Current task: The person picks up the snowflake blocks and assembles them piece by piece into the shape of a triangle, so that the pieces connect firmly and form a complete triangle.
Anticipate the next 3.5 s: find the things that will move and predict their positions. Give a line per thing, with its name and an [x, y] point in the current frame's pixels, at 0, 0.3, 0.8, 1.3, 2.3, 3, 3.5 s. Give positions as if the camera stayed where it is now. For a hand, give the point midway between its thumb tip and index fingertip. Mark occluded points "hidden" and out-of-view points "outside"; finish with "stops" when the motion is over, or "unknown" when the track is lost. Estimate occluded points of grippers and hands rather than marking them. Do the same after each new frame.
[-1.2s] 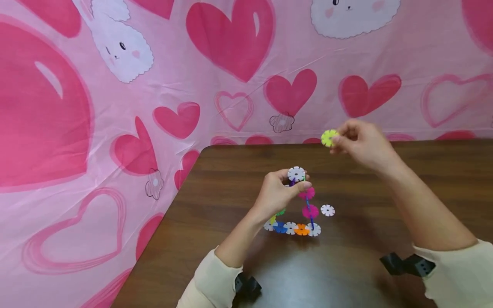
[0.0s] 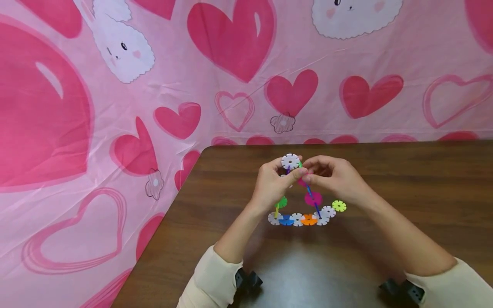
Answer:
multicolored snowflake block triangle: [297, 199] [293, 201] [296, 200] [295, 206] [310, 217] [305, 208] [298, 195]
left hand: [305, 164] [294, 155] [297, 153] [301, 156] unknown
right hand: [304, 174] [298, 178] [298, 176] [300, 178] [305, 184] [305, 182] [315, 195]

